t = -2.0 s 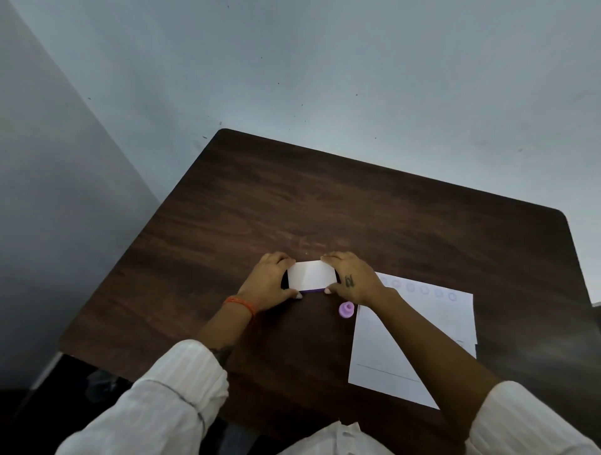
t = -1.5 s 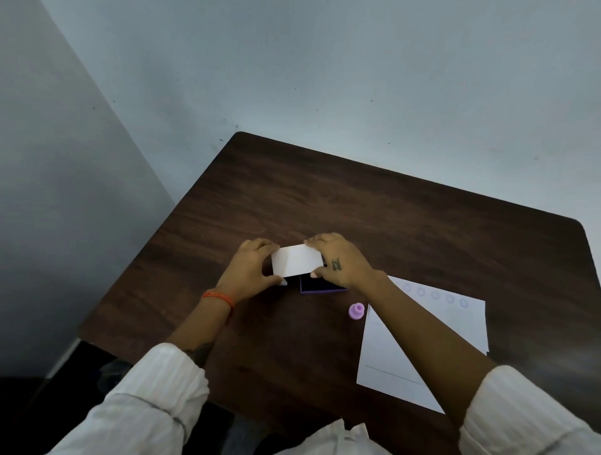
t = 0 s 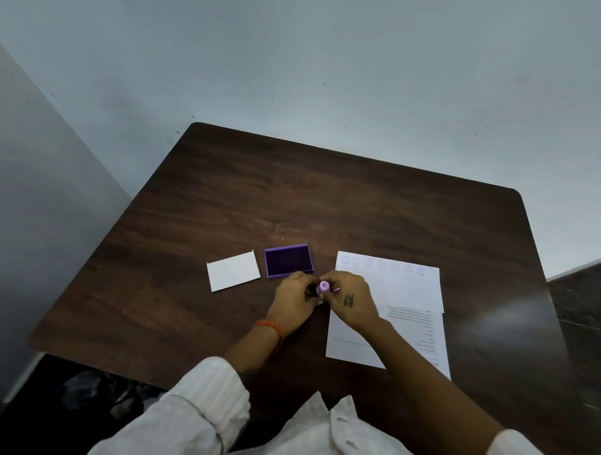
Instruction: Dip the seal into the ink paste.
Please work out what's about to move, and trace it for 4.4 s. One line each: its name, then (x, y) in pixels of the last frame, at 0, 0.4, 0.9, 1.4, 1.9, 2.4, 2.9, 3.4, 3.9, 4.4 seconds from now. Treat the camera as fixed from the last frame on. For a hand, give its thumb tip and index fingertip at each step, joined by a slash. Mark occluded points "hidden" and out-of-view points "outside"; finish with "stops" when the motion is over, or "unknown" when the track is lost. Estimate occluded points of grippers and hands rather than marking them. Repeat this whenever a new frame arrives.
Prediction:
small pink seal stamp: (324, 286) (327, 280) (325, 283) (326, 283) (330, 281) (334, 282) (302, 259) (276, 266) stops
left hand: (320, 295)/(319, 279) (323, 289)/(321, 274) (322, 292)/(318, 279) (323, 289)/(317, 278) (320, 292)/(317, 281) (315, 299)/(311, 279) (275, 279)/(258, 237) (278, 278)/(267, 242) stops
right hand: (317, 275)/(317, 290) (321, 280)/(321, 275) (320, 280)/(323, 270) (320, 275)/(325, 277) (325, 278)/(328, 274) (330, 279)/(332, 276) (300, 263)/(299, 252) (279, 269)/(270, 253) (277, 268)/(270, 259) (277, 272)/(269, 247)

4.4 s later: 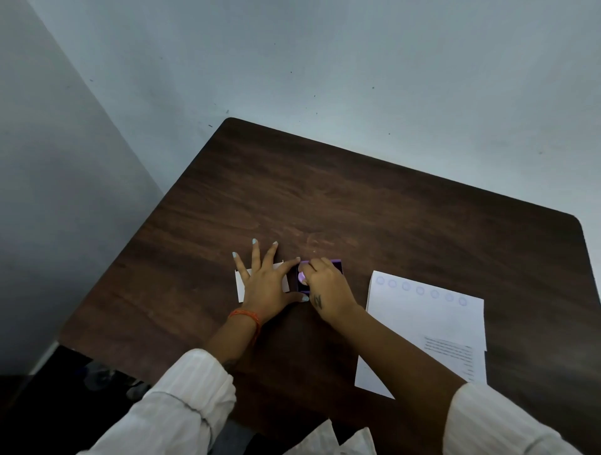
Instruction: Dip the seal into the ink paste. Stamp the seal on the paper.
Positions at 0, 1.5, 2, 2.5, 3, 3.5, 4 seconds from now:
small pink seal stamp: (303, 277) (488, 317) (495, 306) (480, 302) (473, 301) (474, 303) (527, 315)
left hand: (307, 292)/(299, 254) (417, 311)/(412, 271) (435, 315)/(438, 286) (432, 314)/(436, 285) (432, 314)/(436, 284) (431, 315)/(435, 284) (426, 307)/(426, 272)
right hand: (307, 288)/(300, 259) (491, 319)/(481, 311) (492, 305)/(497, 300) (483, 302)/(481, 296) (472, 308)/(475, 299) (474, 304)/(474, 299) (525, 315)/(524, 311)

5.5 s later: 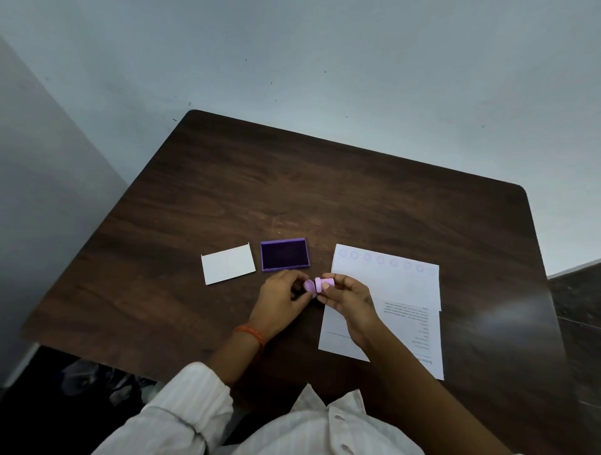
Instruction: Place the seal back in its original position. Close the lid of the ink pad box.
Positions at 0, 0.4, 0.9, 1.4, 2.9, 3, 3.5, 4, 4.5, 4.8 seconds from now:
white ink pad lid: (228, 264) (228, 264) (228, 264) (228, 264) (228, 264) (228, 264) (229, 263) (228, 265) (279, 246) (286, 253)
small pink seal stamp: (325, 284) (322, 285) (322, 285) (317, 283) (314, 278) stops
left hand: (313, 289)/(310, 276) (313, 291)/(312, 273) (316, 288)/(314, 275) (312, 289)/(311, 273) (295, 292)/(291, 265) (286, 286)/(281, 260) (228, 277)/(212, 239) (221, 281)/(212, 247) (267, 259)/(263, 223) (276, 266)/(270, 231)
right hand: (320, 286)/(321, 276) (317, 284)/(318, 277) (314, 283)/(314, 282) (318, 277)/(318, 272) (308, 276)/(320, 258) (305, 270)/(318, 247) (242, 272)/(239, 241) (242, 271)/(230, 239) (290, 258)/(286, 225) (297, 263)/(294, 232)

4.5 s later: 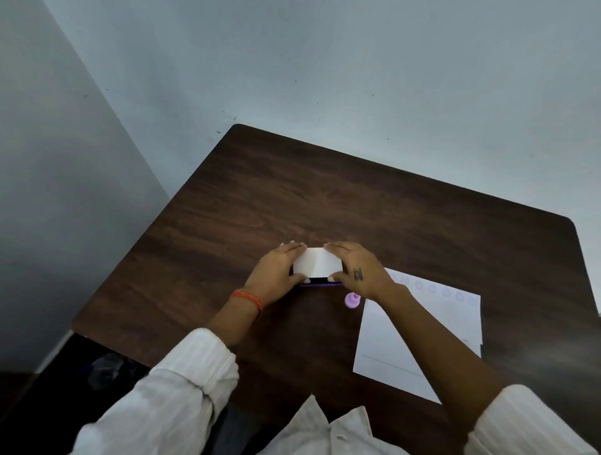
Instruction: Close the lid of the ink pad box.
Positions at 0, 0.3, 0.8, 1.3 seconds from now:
left hand: (306, 275)/(304, 238) (314, 283)/(310, 247) stops

